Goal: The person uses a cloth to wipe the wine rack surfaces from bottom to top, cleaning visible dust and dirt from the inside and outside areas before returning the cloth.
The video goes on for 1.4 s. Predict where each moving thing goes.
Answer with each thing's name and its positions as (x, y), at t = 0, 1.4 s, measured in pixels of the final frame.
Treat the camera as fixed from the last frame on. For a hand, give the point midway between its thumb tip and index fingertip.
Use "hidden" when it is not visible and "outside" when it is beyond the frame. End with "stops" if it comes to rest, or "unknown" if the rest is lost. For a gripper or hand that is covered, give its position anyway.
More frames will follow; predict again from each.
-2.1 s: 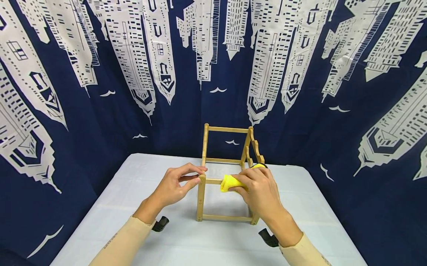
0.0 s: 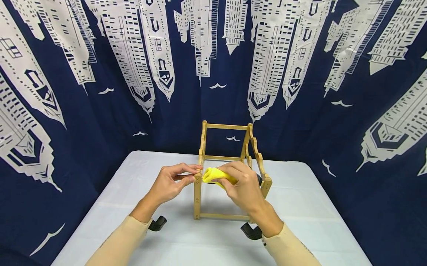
yellow cleaning cloth: (218, 177) (299, 161)
right hand: (220, 175) (304, 159)

